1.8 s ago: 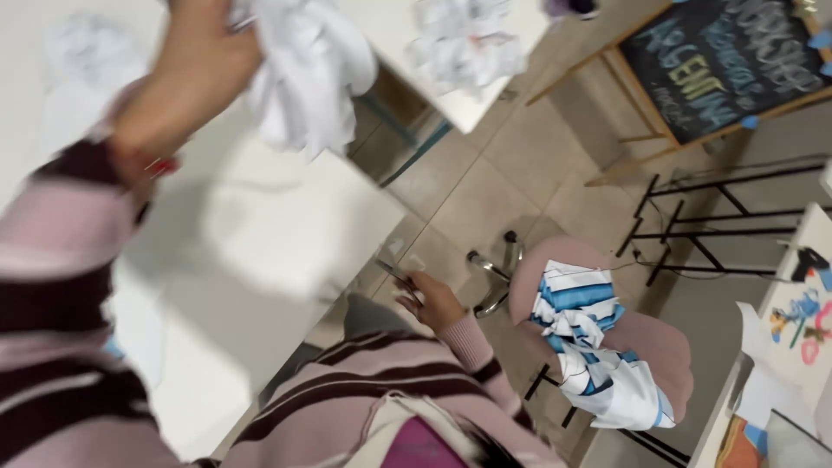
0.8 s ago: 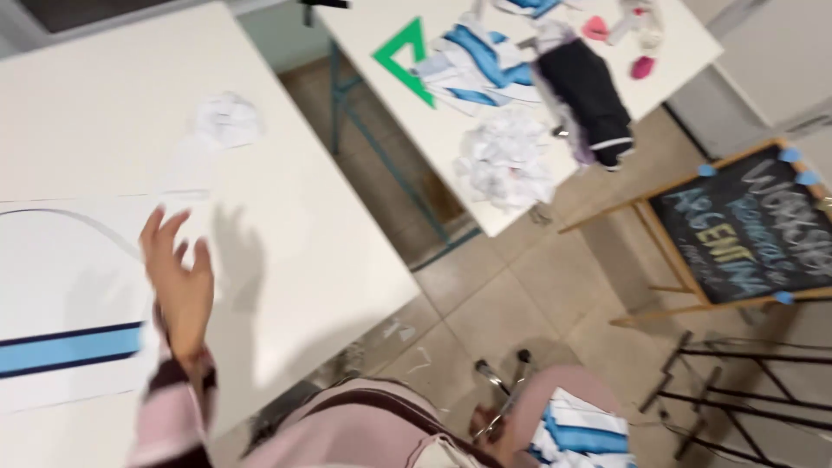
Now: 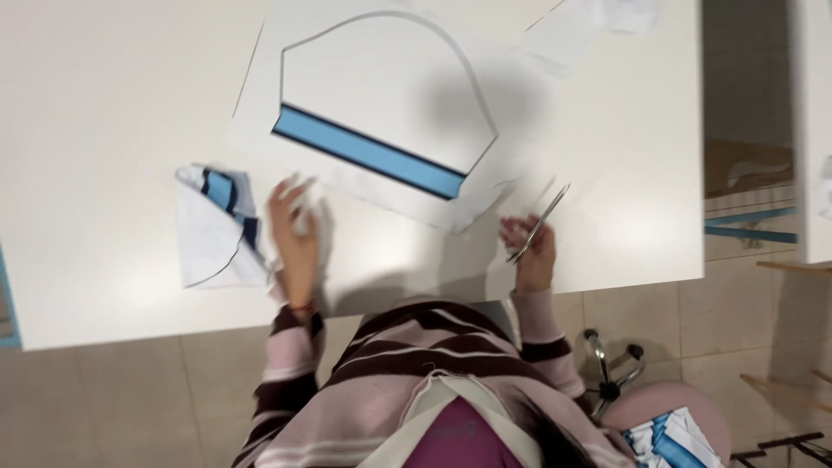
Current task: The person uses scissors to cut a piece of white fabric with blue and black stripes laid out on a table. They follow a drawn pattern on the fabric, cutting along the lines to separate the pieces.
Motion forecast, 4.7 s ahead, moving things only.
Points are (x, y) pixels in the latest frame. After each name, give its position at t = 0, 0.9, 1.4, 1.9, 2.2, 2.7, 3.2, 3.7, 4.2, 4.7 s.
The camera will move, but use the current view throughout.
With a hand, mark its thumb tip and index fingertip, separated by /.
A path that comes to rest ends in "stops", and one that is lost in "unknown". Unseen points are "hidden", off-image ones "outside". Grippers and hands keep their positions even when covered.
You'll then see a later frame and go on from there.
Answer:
metal scissors: (537, 226) (480, 190) (518, 206) (508, 206) (471, 193) (474, 192) (483, 189) (453, 197) (454, 210) (419, 226)
white fabric sheet with blue stripe and pattern outline: (383, 110) (383, 110) (383, 110) (383, 110) (384, 157) (391, 154) (383, 166) (376, 172) stops
left hand: (306, 211)/(297, 188) (393, 219)/(385, 200) (460, 247)/(463, 231) (421, 227)/(419, 207) (398, 217)/(383, 188) (407, 219)/(393, 186) (418, 230)/(421, 218) (465, 261)/(482, 242) (482, 270)/(502, 255) (480, 260)/(484, 254)
right hand: (520, 229)/(531, 216) (470, 207)/(471, 187) (512, 232)/(509, 202) (504, 232)/(501, 206) (467, 223)/(469, 193) (469, 216)/(468, 194) (468, 211)/(473, 189) (456, 217)/(440, 209) (441, 229)/(440, 215) (417, 243)/(409, 230)

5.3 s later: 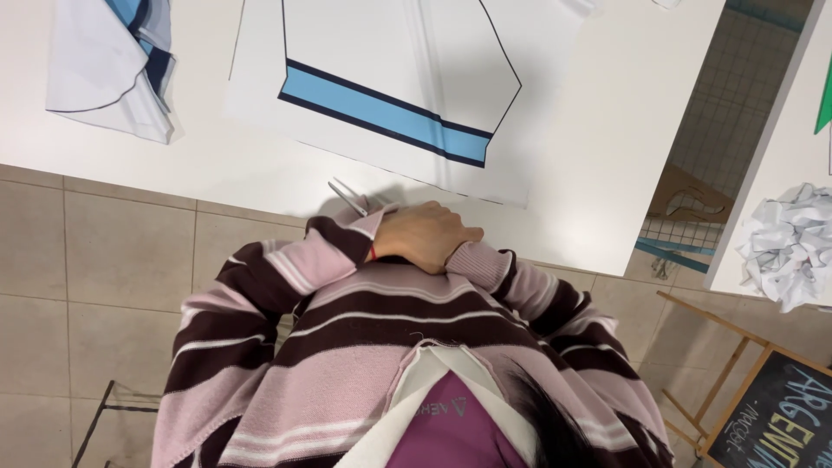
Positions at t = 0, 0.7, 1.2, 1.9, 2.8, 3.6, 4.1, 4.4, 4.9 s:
metal scissors: (351, 198) (503, 154) (515, 173) (369, 243) (356, 222) (362, 215) (371, 211) (373, 210) (379, 201)
white fabric sheet with blue stripe and pattern outline: (397, 81) (397, 81) (397, 81) (457, 114) (451, 134) (454, 137) (463, 138) stops
left hand: (441, 265)/(467, 244) (375, 154)/(379, 123) (288, 159)/(260, 135) (349, 167)/(346, 165) (363, 177)/(354, 187) (364, 181)/(360, 190) (367, 183)/(351, 197) stops
right hand: (432, 239)/(448, 234) (485, 180)/(489, 154) (494, 198)/(511, 176) (359, 257)/(360, 263) (329, 230)/(341, 254) (337, 222)/(344, 247) (347, 213)/(350, 237) (350, 217)/(356, 240) (356, 207)/(357, 228)

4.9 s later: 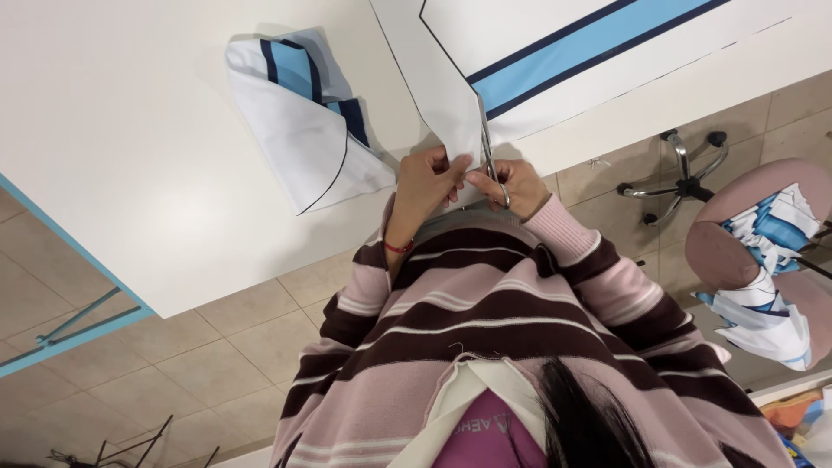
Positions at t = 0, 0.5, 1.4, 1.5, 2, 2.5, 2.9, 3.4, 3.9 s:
metal scissors: (490, 156) (490, 154) (491, 143) (491, 138) (497, 137) (505, 136) (507, 136) (501, 125) (501, 123)
white fabric sheet with blue stripe and pattern outline: (562, 45) (563, 41) (565, 39) (566, 38) (584, 16) stops
left hand: (467, 157)/(464, 174) (465, 157)/(459, 176) (461, 161)/(457, 178) (460, 161)/(457, 178) (457, 169)/(453, 186) (460, 168)/(456, 188) (461, 173)/(460, 189) (466, 178)/(464, 195) (467, 177)/(465, 194)
right hand: (470, 176)/(482, 193) (471, 174)/(486, 192) (472, 160)/(490, 180) (474, 158)/(490, 177) (483, 164)/(503, 175) (493, 165)/(517, 171) (496, 166)/(520, 171) (491, 158)/(512, 164) (490, 154)/(512, 162)

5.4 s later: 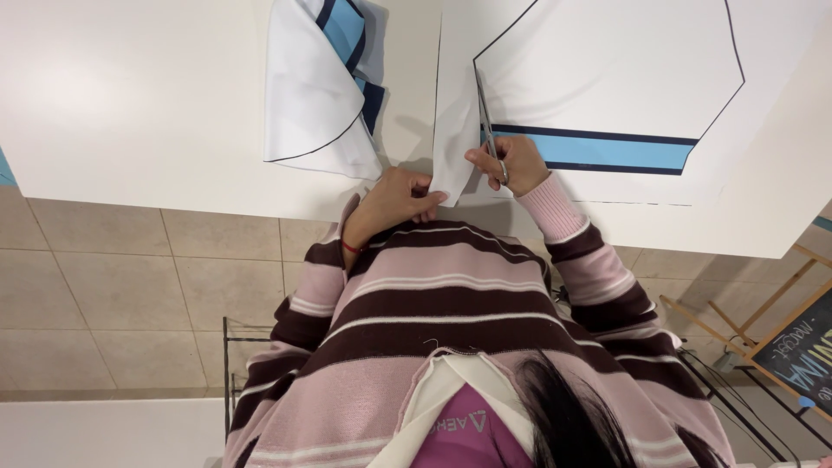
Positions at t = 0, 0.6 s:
right hand: (466, 154)/(485, 170) (466, 134)/(481, 154)

